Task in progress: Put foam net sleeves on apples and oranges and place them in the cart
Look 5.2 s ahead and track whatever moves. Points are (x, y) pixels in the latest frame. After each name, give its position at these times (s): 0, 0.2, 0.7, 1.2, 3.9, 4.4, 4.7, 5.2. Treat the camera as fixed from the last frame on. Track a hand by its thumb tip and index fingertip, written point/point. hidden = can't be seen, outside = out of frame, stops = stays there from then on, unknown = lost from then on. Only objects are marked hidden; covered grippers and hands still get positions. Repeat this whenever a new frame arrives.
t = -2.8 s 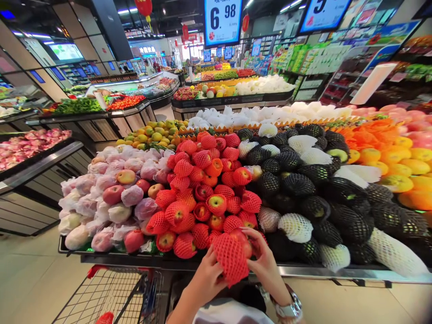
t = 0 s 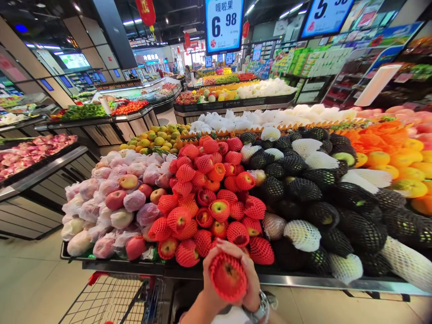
red-yellow apple: (228, 274) (215, 210) hidden hidden hidden hidden hidden hidden
red foam net sleeve: (227, 278) (215, 211) hidden hidden hidden hidden hidden hidden
dark red apple: hidden hidden hidden hidden (310, 248) (291, 248) (266, 255) (237, 251)
red foam net sleeve: hidden hidden hidden hidden (276, 268) (273, 259) (261, 256) (235, 252)
left hand: (236, 291)/(213, 251) (217, 218)/(209, 194) (200, 203)/(202, 181) (201, 210)/(199, 189) (281, 285)/(270, 268) (287, 279)/(289, 259) (264, 274)/(269, 258) (241, 260)/(230, 241)
right hand: (241, 256)/(221, 246) (242, 204)/(233, 196) (232, 197)/(235, 191) (234, 195)/(237, 190) (313, 261)/(308, 233) (297, 247)/(282, 232) (269, 251)/(260, 233) (248, 268)/(252, 268)

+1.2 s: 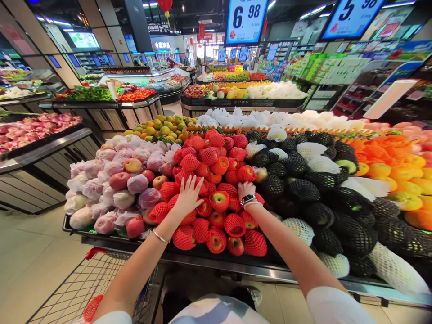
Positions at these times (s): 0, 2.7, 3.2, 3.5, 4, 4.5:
dark red apple: hidden (304, 241) (286, 240) (260, 244) (234, 239) (225, 231)
red foam net sleeve: hidden (269, 258) (267, 249) (255, 245) (231, 239) (223, 232)
left hand: (202, 199)/(202, 179) (272, 272)/(262, 257) (278, 267)/(282, 251) (256, 261)/(263, 248) (236, 247)/(227, 230) (228, 237)/(215, 224)
right hand: (235, 189)/(238, 184) (305, 252)/(303, 228) (291, 239)/(278, 225) (264, 241)/(257, 225) (242, 254)/(247, 254) (239, 245)/(240, 234)

